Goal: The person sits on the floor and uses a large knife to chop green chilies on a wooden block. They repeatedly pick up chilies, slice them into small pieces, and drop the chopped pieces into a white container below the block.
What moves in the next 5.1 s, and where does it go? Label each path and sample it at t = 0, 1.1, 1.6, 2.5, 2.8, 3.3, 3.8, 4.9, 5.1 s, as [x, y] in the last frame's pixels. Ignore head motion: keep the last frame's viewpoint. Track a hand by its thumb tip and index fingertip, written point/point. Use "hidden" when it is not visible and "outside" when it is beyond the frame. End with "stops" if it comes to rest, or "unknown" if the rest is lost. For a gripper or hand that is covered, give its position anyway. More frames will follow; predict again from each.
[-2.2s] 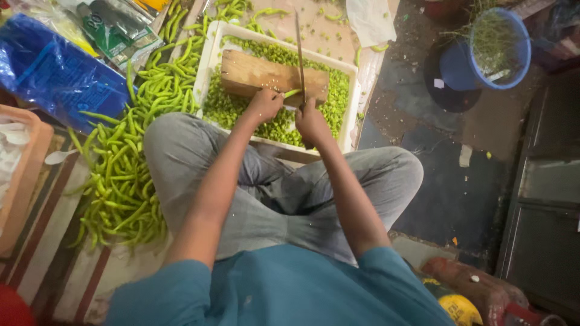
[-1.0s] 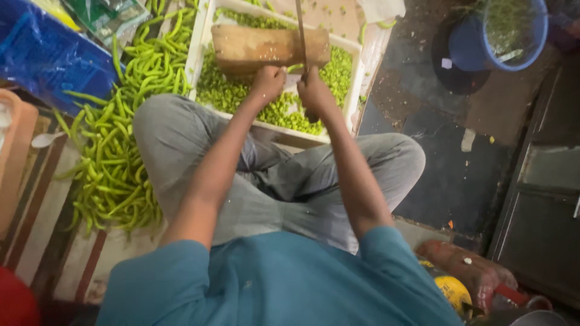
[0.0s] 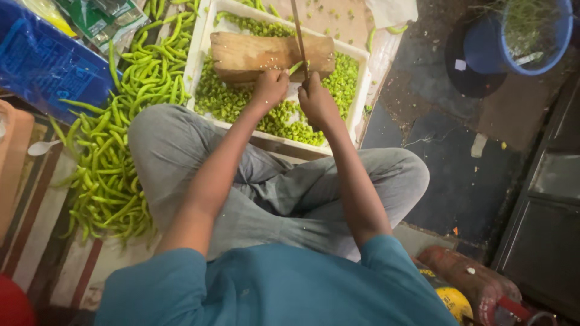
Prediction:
large knife: [302, 49] [292, 40] [285, 48] [275, 44] [281, 47] [269, 43] [261, 43] [260, 49] [263, 48]
green chili: [294, 68] [284, 62] [281, 59] [269, 57] [267, 58] [265, 60] [263, 65] hidden hidden
left hand: [287, 70]/[284, 89] [279, 55]/[276, 79] [274, 55]/[275, 77] [268, 61]/[274, 73] [263, 62]/[268, 74] [260, 55]/[263, 66] [260, 55]/[262, 67] [262, 64]/[265, 71] [258, 63]/[262, 71]
right hand: [300, 86]/[307, 84] [292, 84]/[299, 84] [287, 84]/[296, 80] [279, 88]/[288, 85] [282, 84]/[290, 76] [274, 87]/[279, 81] stops

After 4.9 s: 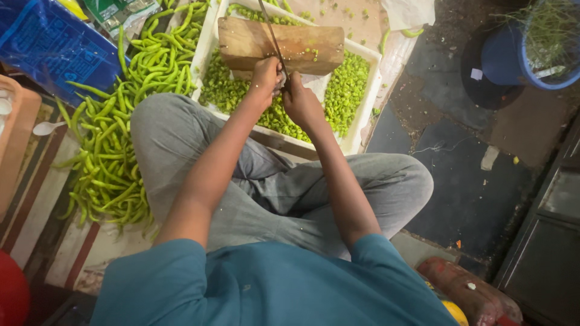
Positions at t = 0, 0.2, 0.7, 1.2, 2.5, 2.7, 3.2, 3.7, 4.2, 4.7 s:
large knife: [276, 47] [279, 46] [249, 54] [372, 11] [305, 50] [296, 49] [288, 37] [283, 34] [289, 34] [280, 39]
left hand: [277, 62]/[279, 69] [273, 60]/[276, 69] [203, 8]/[203, 8] outside [268, 38]/[261, 28] [274, 37]/[268, 28] [277, 39]/[274, 26] [274, 41]/[273, 13] [271, 34]/[268, 24] [268, 37]/[266, 27]
right hand: [285, 91]/[292, 81] [287, 88]/[295, 81] [276, 111]/[280, 99] [341, 55]/[351, 50] [307, 95]/[317, 90] [303, 97]/[313, 94] [290, 81]/[299, 77] [284, 73]/[292, 70] [286, 77]/[296, 72] [282, 85]/[291, 76]

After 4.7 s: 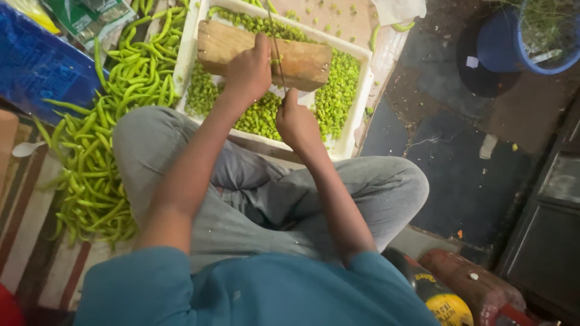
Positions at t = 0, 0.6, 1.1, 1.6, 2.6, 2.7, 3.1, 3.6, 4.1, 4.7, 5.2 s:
large knife: [278, 60] [273, 61] [279, 62] [286, 66] [278, 64] [277, 63] [284, 67] [279, 65] [282, 70] [274, 72] [271, 67]
left hand: [267, 58]/[264, 48] [269, 62]/[261, 51] [262, 64]/[263, 53] [262, 60]/[265, 58] [262, 67]/[268, 66] [264, 69]/[270, 67] [264, 68]/[271, 64] [264, 70]/[272, 67] [261, 65]/[263, 59] stops
right hand: [282, 105]/[291, 95] [277, 100]/[285, 93] [282, 106]/[292, 99] [288, 108]/[298, 102] [282, 105]/[289, 96] [281, 99]/[288, 88] [286, 110]/[296, 103] [283, 107]/[289, 101] [288, 115]/[295, 107] [278, 115]/[286, 108] [278, 111]/[286, 98]

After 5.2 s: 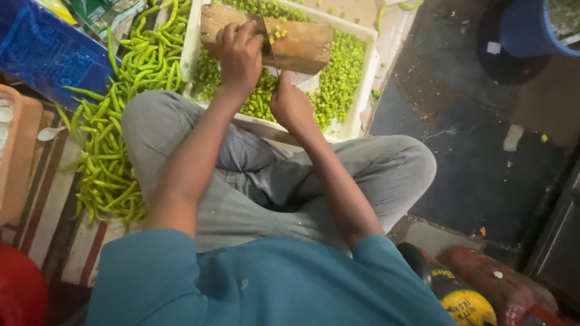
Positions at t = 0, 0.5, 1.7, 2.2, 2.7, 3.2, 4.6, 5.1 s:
large knife: [269, 47] [268, 52] [262, 40] [260, 44] [265, 57] [277, 65] [294, 29] [254, 61]
green chili: hidden hidden hidden hidden hidden hidden outside [216, 57]
left hand: [257, 47]/[259, 38] [252, 45]/[258, 36] [248, 42]/[251, 37] [248, 47]/[252, 38] [251, 44]/[251, 39] [245, 53]/[241, 43] outside [208, 32]/[211, 30]
right hand: [276, 91]/[284, 78] [270, 95]/[278, 88] [269, 91]/[276, 86] [265, 86]/[272, 79] [273, 103]/[280, 101] [295, 109]/[297, 93] [300, 88]/[307, 77] [276, 116]/[283, 106]

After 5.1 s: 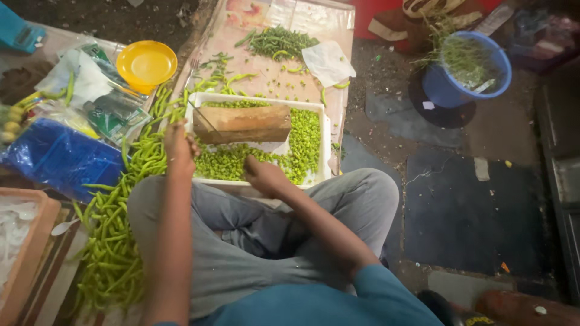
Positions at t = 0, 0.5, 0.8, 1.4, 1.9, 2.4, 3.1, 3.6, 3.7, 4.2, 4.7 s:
large knife: [220, 136] [279, 131] [278, 127] [267, 109] [263, 107] [259, 107] [260, 111] [262, 110] [260, 117] [255, 117] [252, 117]
green chili: [191, 140] [261, 127] [259, 124] [260, 121] [256, 120] [255, 122] [257, 122] [257, 125] [255, 126] [257, 128] [250, 130]
left hand: [182, 124]/[185, 122] [253, 128]/[249, 130] [257, 129]/[250, 128] [263, 134]/[256, 133] [264, 137]/[256, 132] [262, 137]/[255, 133] [258, 133]/[252, 133] [253, 130]/[247, 133] [252, 128]/[247, 132] [254, 129]/[254, 142] [245, 129]/[250, 142]
right hand: [246, 174]/[251, 166] [289, 169]/[298, 157] [285, 162]/[294, 153] [275, 146]/[281, 141] [270, 143]/[275, 136] [268, 143]/[273, 134] [272, 151]/[276, 144] [272, 151]/[277, 145] [273, 156]/[278, 150] [271, 157]/[276, 150] [263, 150]/[269, 143]

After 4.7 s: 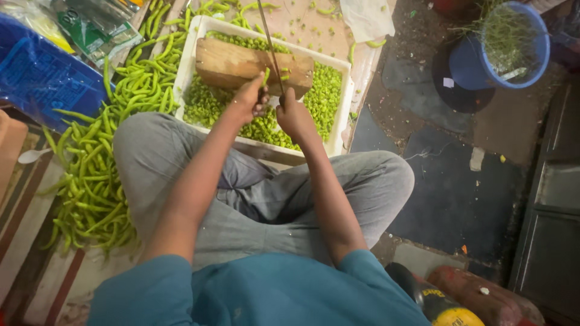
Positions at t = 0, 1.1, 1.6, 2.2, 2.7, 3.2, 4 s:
large knife: [275, 62] [275, 63] [272, 64] [268, 65] [292, 63] [288, 67] [282, 91]
green chili: [266, 77] [269, 69] [268, 69] [264, 70] [253, 73] [245, 85] hidden
left hand: [261, 75]/[264, 92] [265, 74]/[266, 88] [266, 74]/[267, 88] [262, 73]/[264, 88] [254, 78]/[261, 91] [246, 93]/[253, 98] [250, 82]/[256, 95]
right hand: [279, 105]/[287, 98] [283, 109]/[289, 97] [281, 108]/[288, 99] [277, 107]/[283, 100] [291, 111]/[299, 104] [286, 106]/[294, 100] [294, 129]/[297, 116]

